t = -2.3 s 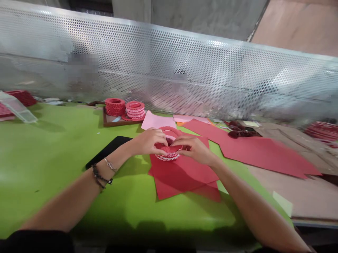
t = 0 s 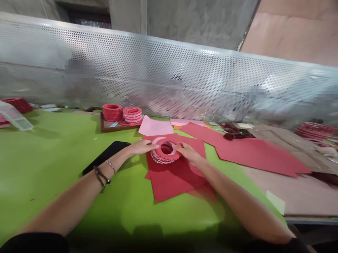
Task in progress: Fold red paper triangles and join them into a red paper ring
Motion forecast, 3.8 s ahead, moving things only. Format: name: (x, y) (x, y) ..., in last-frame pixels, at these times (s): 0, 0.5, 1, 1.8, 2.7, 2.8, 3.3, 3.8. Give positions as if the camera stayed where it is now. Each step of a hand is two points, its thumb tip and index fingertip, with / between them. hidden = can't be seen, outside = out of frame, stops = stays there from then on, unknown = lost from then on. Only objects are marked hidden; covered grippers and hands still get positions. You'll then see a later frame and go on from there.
stack of red, pink and white paper rings: (165, 150) (168, 142) (168, 144) (167, 143) (167, 143) (168, 143) (170, 144) (168, 149)
left hand: (161, 145)/(157, 147) (164, 150)/(164, 129) (165, 148)/(162, 130) (159, 132)/(163, 138) (157, 142)/(162, 136) (158, 144)/(161, 136) (163, 158)/(167, 137) (161, 142)/(165, 142)
right hand: (170, 144)/(168, 144) (168, 149)/(174, 133) (169, 149)/(171, 135) (174, 138)/(173, 143) (177, 147)/(175, 138) (176, 148)/(175, 137) (177, 152)/(175, 136) (175, 154)/(173, 139)

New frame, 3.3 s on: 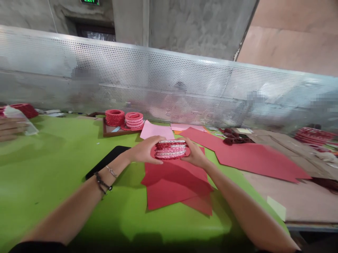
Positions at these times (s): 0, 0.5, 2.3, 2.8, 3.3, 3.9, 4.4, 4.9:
stack of red, pink and white paper rings: (171, 149) (169, 153) (182, 151) (180, 152) (178, 148) (161, 119) (154, 127) (155, 128)
left hand: (164, 162)/(168, 142) (163, 147)/(166, 147) (156, 141)/(157, 140) (133, 161)/(136, 153) stops
right hand: (178, 156)/(175, 141) (176, 158)/(173, 144) (185, 162)/(181, 155) (185, 162)/(184, 161) (182, 156)/(183, 157) (157, 124)/(159, 121) (154, 132)/(154, 127) (170, 139)/(167, 133)

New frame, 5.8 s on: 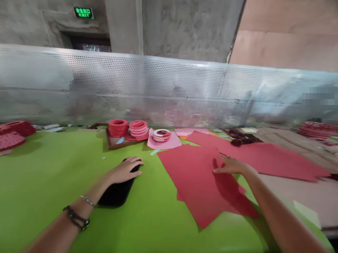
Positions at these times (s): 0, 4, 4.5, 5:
stack of red paper sheets: (203, 179) hidden (190, 181) (184, 167)
long red paper sheet: (238, 153) (224, 160) (189, 160) (185, 172)
right hand: (212, 172)/(213, 155) (207, 149)/(204, 150) (177, 165)/(171, 162) (199, 148)/(198, 145)

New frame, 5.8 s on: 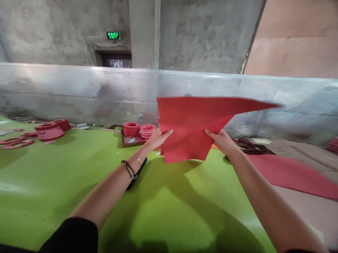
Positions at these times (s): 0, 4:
stack of red paper sheets: (187, 130) (194, 191)
left hand: (172, 129)/(174, 125) (166, 187)/(167, 182)
right hand: (204, 129)/(204, 127) (232, 173)/(241, 166)

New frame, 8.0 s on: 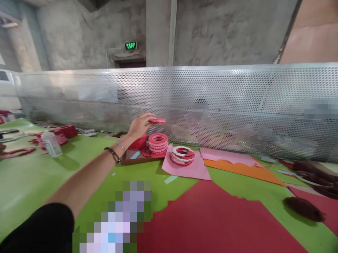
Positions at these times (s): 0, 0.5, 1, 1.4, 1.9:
bundle of folded red paper pieces: (157, 121) (152, 133) hidden outside outside
left hand: (152, 122)/(156, 119) (143, 133)/(149, 132) outside outside outside

